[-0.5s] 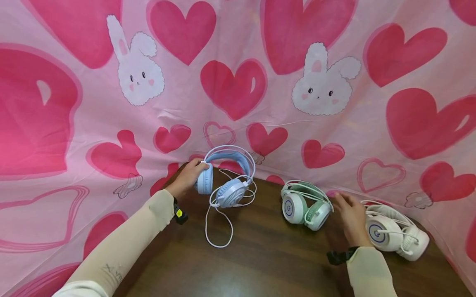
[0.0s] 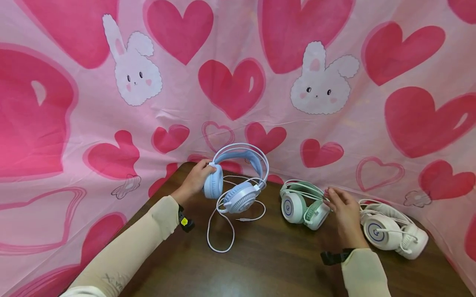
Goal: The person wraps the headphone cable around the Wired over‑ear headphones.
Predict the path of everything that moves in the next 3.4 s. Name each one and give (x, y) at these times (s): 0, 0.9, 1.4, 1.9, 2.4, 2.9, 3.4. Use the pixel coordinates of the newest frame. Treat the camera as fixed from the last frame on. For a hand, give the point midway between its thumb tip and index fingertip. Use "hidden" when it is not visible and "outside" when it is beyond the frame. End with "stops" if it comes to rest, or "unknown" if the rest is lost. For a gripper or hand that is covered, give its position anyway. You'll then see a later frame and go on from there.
light blue wired over-ear headphones: (237, 180) (254, 174) (266, 169) (279, 164) (282, 160) (290, 164) hidden
left hand: (214, 166) (226, 162) (235, 160) (247, 158) (253, 161) (248, 149) unknown
right hand: (331, 190) (307, 181) (300, 176) (304, 175) (302, 169) (313, 169) unknown

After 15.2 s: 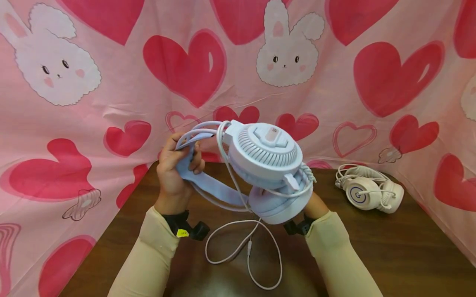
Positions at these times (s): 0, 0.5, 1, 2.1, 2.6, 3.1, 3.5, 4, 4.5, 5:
light blue wired over-ear headphones: (250, 170) (241, 149) (224, 137) (217, 141) (227, 154) (235, 168) (236, 183) (239, 196) (243, 207) (247, 222)
left hand: (186, 144) (176, 139) (162, 136) (171, 135) (191, 141) (210, 151) (221, 159) (223, 168) (226, 175) (222, 183)

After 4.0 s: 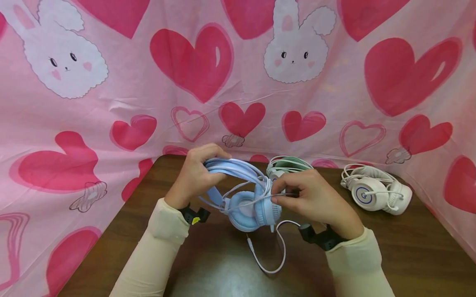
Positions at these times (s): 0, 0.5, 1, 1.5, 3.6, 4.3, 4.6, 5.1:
light blue wired over-ear headphones: (244, 194) (248, 205) (251, 220) (254, 236) (257, 145) (240, 134) (230, 131) (230, 139)
left hand: (228, 165) (231, 172) (228, 180) (222, 181) (198, 142) (183, 137) (176, 133) (189, 134)
right hand: (273, 201) (279, 201) (278, 204) (277, 198) (267, 190) (259, 189) stops

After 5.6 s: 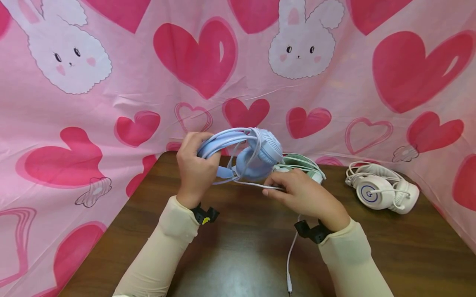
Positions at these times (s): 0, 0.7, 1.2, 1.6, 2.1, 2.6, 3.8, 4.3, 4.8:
light blue wired over-ear headphones: (242, 154) (243, 179) (248, 187) (251, 191) (256, 207) (264, 221) (268, 211) (268, 175) (258, 148)
left hand: (214, 140) (233, 159) (236, 164) (237, 166) (240, 176) (242, 184) (218, 158) (203, 140) (194, 135)
right hand: (264, 195) (265, 198) (274, 192) (280, 190) (291, 188) (285, 193) (264, 196) unknown

